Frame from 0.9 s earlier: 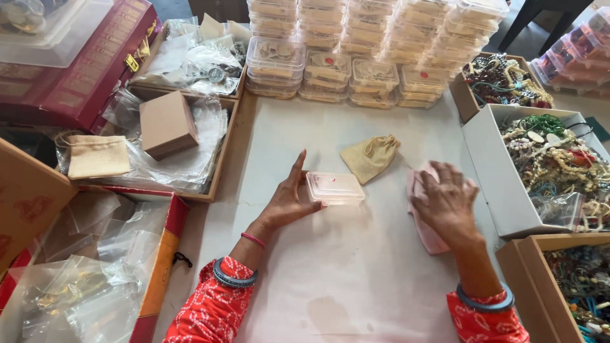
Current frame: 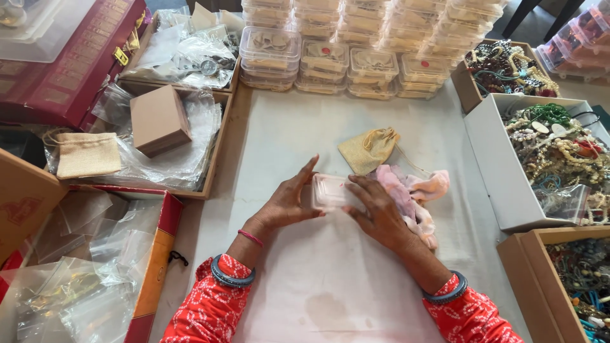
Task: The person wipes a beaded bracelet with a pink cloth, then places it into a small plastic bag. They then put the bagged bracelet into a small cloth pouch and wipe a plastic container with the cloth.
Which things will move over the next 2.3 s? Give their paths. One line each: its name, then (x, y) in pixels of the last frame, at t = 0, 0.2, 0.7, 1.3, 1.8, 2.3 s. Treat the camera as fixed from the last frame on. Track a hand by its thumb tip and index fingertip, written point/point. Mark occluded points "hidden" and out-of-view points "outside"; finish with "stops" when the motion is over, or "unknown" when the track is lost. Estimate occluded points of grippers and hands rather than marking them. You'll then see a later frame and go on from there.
clear plastic hinged container: (336, 192) (340, 196) (340, 214) (313, 182) (309, 191) (299, 210)
pink cloth: (412, 198) (412, 198) (412, 198) (400, 206) (456, 168) (479, 135)
left hand: (325, 216)/(316, 152) (322, 218)/(321, 156) (329, 199)/(330, 179) (295, 166)/(301, 161) (285, 182)/(279, 146) (415, 173)/(407, 127)
right hand: (346, 208)/(349, 184) (356, 195)/(361, 175) (361, 191)/(366, 185) (435, 186)/(444, 169) (519, 130)/(540, 109) (561, 102)/(589, 79)

